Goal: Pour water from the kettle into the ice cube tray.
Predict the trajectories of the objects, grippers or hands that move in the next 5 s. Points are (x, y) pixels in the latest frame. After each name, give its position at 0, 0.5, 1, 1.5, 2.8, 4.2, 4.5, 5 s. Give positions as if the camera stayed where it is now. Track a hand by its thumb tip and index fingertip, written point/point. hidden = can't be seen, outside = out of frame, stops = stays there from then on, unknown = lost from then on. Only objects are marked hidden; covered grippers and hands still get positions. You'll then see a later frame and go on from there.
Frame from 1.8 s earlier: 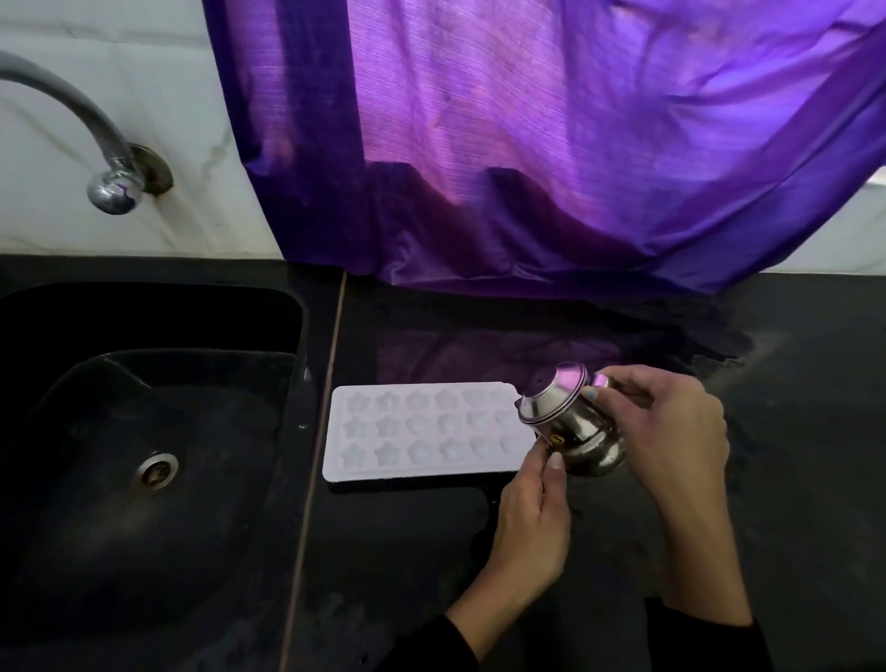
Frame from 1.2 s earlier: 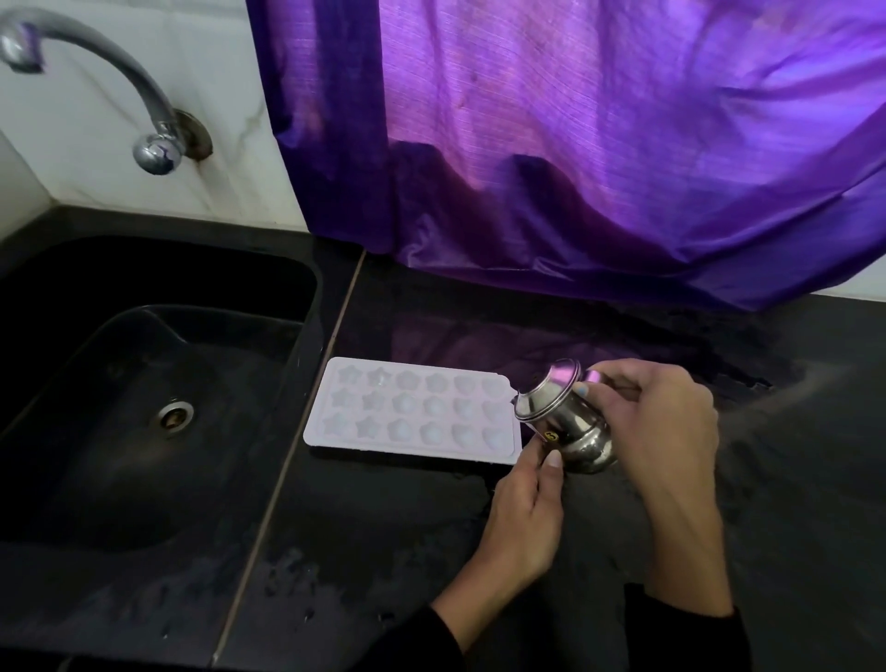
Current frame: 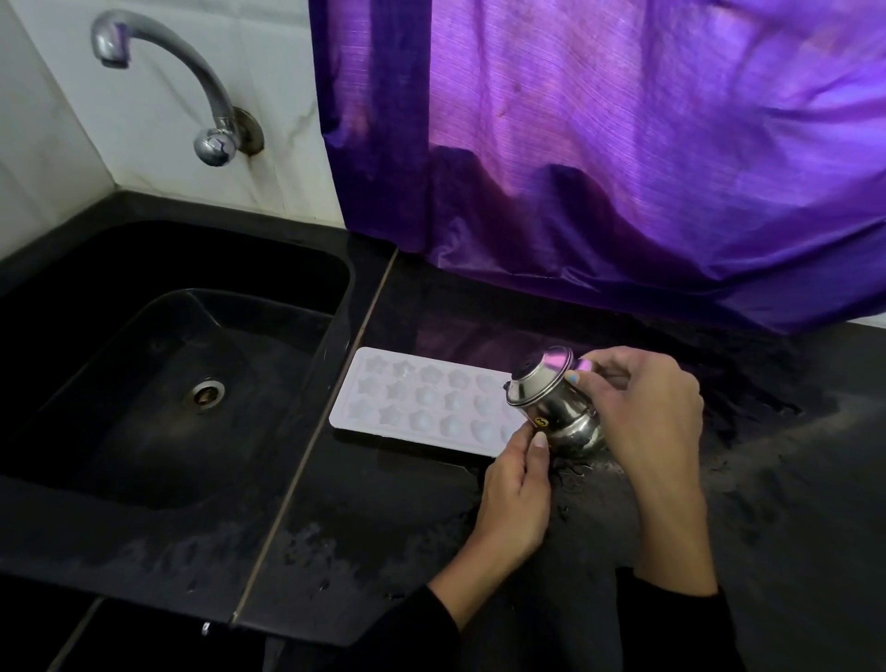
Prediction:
small steel kettle with lid: (556, 402) (559, 398) (544, 389) (522, 399) (484, 377) (452, 357) (444, 365) (443, 366)
left hand: (543, 432)/(565, 418) (537, 431)/(563, 414) (519, 424)/(540, 408) (502, 428)/(524, 420) (464, 407)/(490, 393) (427, 383)/(451, 372) (428, 386)/(452, 396) (429, 393)/(456, 402)
right hand: (571, 365)/(576, 357) (577, 368)/(579, 359) (560, 358)/(565, 350) (534, 365)/(536, 361) (489, 346)/(493, 341) (460, 324)/(466, 318) (444, 331)/(447, 329) (440, 333)/(442, 330)

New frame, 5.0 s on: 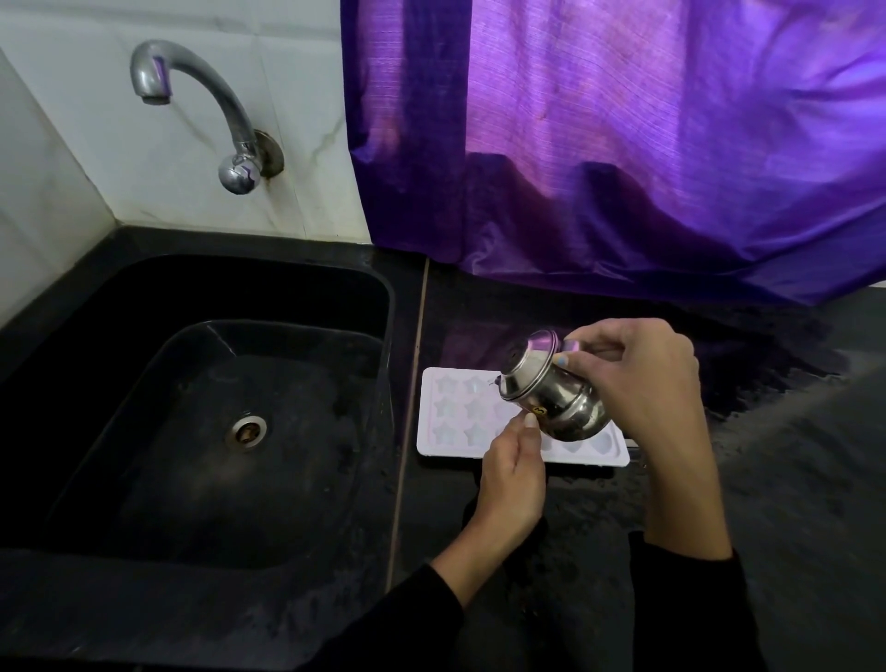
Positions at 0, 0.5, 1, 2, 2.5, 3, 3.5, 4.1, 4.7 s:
small steel kettle with lid: (554, 385) (551, 373) (519, 376) (574, 378) (687, 423) (700, 444) (708, 448) (718, 446) (679, 437)
left hand: (531, 412)/(565, 419) (523, 402)/(548, 387) (500, 408)/(530, 402) (543, 416)/(550, 385) (653, 460)/(658, 431) (673, 475)/(710, 475) (682, 477)/(717, 485) (678, 475)/(713, 477) (641, 470)/(676, 461)
right hand: (553, 354)/(560, 351) (560, 341)/(566, 332) (521, 347)/(525, 342) (601, 360)/(609, 344) (721, 403)/(734, 384) (709, 410)/(720, 400) (715, 417)/(726, 404) (739, 422)/(754, 406) (688, 405)/(703, 401)

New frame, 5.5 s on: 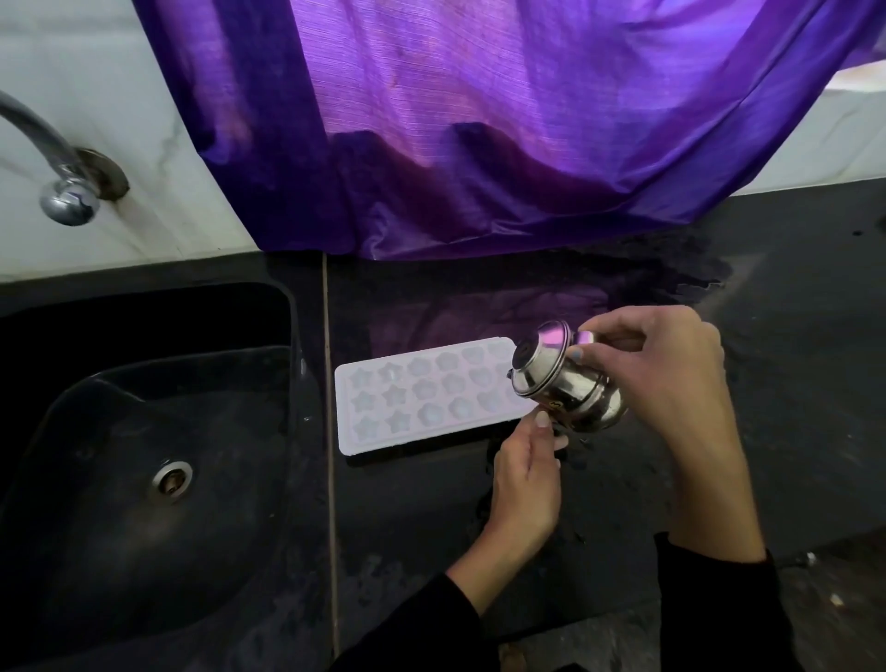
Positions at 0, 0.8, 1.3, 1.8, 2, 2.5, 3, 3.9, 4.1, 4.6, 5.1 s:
small steel kettle with lid: (565, 376) (532, 371) (530, 373) (533, 369) (523, 363) (500, 373) (491, 381) (493, 375) (478, 375) (458, 381) (454, 383)
left hand: (544, 410)/(568, 395) (524, 409)/(545, 393) (521, 410)/(544, 397) (510, 406)/(533, 392) (499, 405)/(519, 384) (486, 410)/(505, 395) (479, 419)/(494, 403) (471, 414)/(499, 399) (463, 415)/(483, 394) (450, 421)/(470, 406) (449, 420)/(473, 409)
right hand: (565, 350)/(572, 337) (526, 346)/(535, 335) (521, 346)/(532, 338) (531, 337)/(540, 326) (525, 330)/(534, 318) (489, 338)/(496, 330) (479, 353)/(486, 343) (492, 343)/(497, 332) (472, 345)/(479, 333) (440, 355)/(448, 339) (438, 356)/(444, 346)

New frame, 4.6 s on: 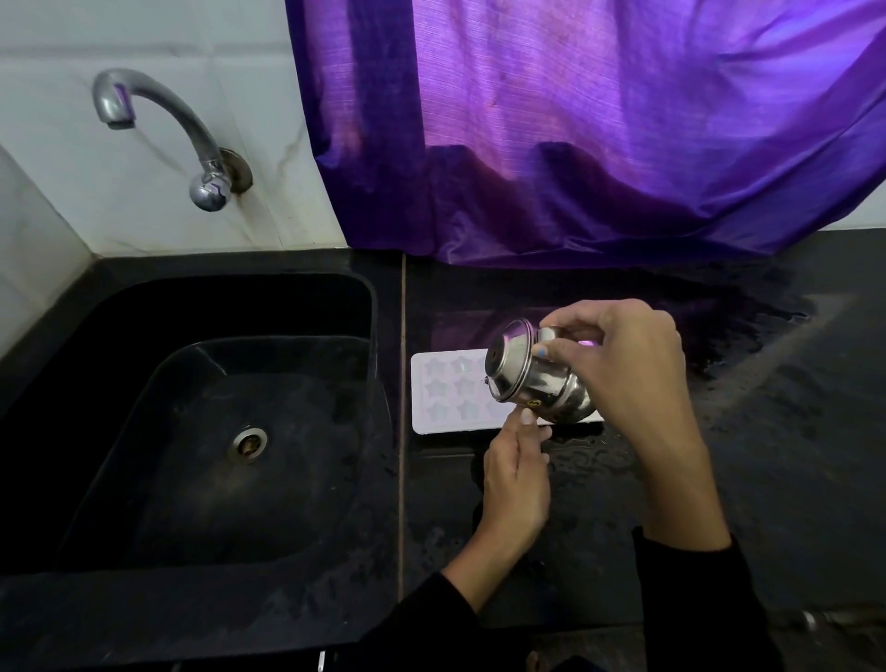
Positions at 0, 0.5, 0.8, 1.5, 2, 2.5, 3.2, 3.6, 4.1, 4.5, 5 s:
small steel kettle with lid: (539, 371) (534, 372) (535, 370) (514, 359) (494, 365) (494, 365) (491, 336) (478, 308) (483, 271) stops
left hand: (524, 410)/(542, 400) (522, 409)/(546, 403) (528, 408)/(540, 396) (504, 402)/(519, 377) (489, 405)/(516, 398) (491, 404)/(520, 399) (454, 363)/(476, 351) (439, 308)/(455, 304) (447, 256)/(446, 255) (452, 248)/(457, 253) (429, 269)/(426, 276)
right hand: (529, 342)/(537, 328) (527, 342)/(534, 333) (530, 343)/(535, 332) (510, 331)/(513, 317) (481, 337)/(485, 322) (482, 337)/(485, 322) (513, 313)/(516, 299) (517, 306)/(517, 303) (514, 268)/(514, 263) (510, 261)/(511, 255) (550, 270)/(552, 276)

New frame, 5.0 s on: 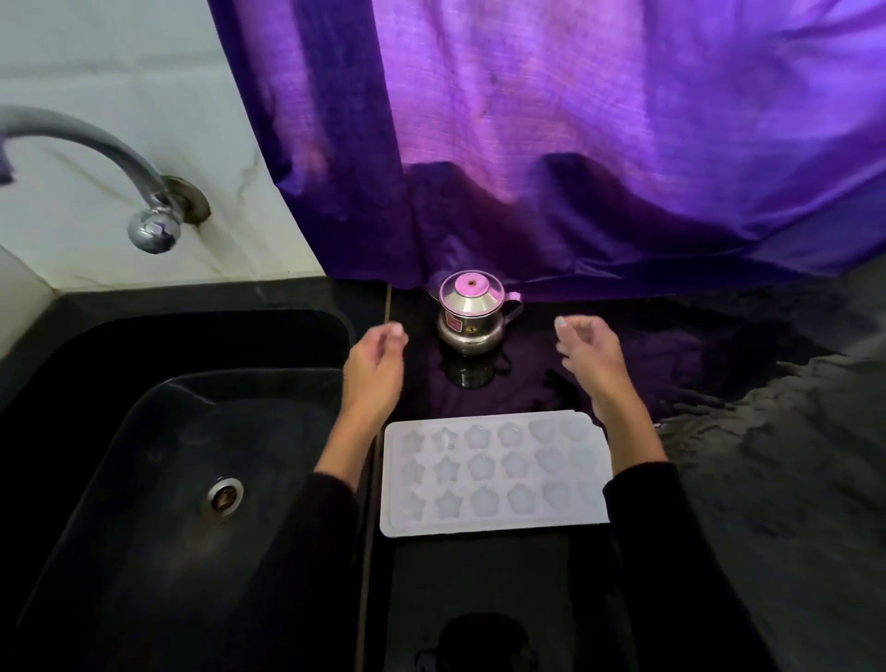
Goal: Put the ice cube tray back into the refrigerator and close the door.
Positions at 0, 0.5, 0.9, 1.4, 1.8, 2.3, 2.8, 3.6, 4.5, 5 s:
white ice cube tray: (498, 471) (500, 469) (483, 488) outside outside hidden hidden hidden hidden hidden
left hand: (403, 325)/(404, 327) (391, 455)/(381, 452) (370, 499)/(371, 493) outside outside unknown
right hand: (555, 318)/(557, 324) (586, 420)/(596, 453) (574, 444)/(571, 437) (365, 550)/(364, 542) outside unknown

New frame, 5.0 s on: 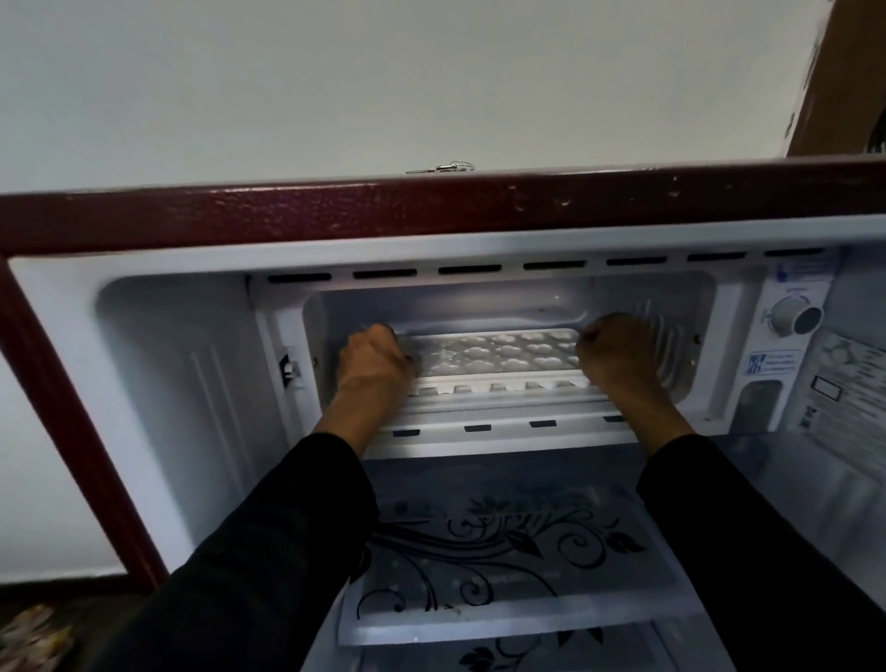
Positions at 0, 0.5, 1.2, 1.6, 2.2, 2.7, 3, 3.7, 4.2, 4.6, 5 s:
white ice cube tray: (490, 358) (514, 352) (492, 358) stops
left hand: (411, 352)/(386, 348) (419, 331)/(410, 359) unknown
right hand: (591, 338)/(589, 350) (594, 327)/(608, 344) outside unknown

